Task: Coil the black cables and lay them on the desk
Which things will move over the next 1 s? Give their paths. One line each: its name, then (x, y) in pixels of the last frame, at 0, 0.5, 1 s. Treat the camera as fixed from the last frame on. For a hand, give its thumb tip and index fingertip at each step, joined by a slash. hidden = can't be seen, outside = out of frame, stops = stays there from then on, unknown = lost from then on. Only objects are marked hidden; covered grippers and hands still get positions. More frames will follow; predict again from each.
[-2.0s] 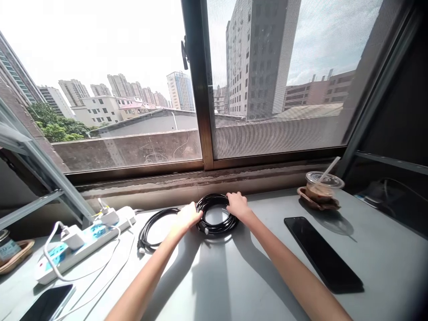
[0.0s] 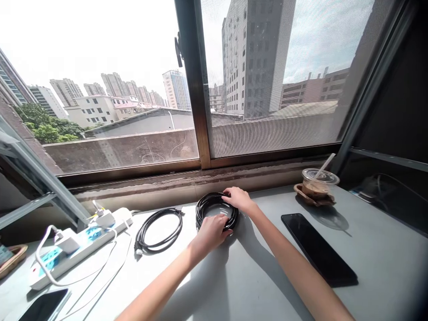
left hand: (231, 230)/(227, 227) (230, 223)/(224, 225) (228, 212)/(220, 219)
right hand: (223, 197)/(225, 194) (222, 196)/(223, 192) (232, 190)/(235, 189)

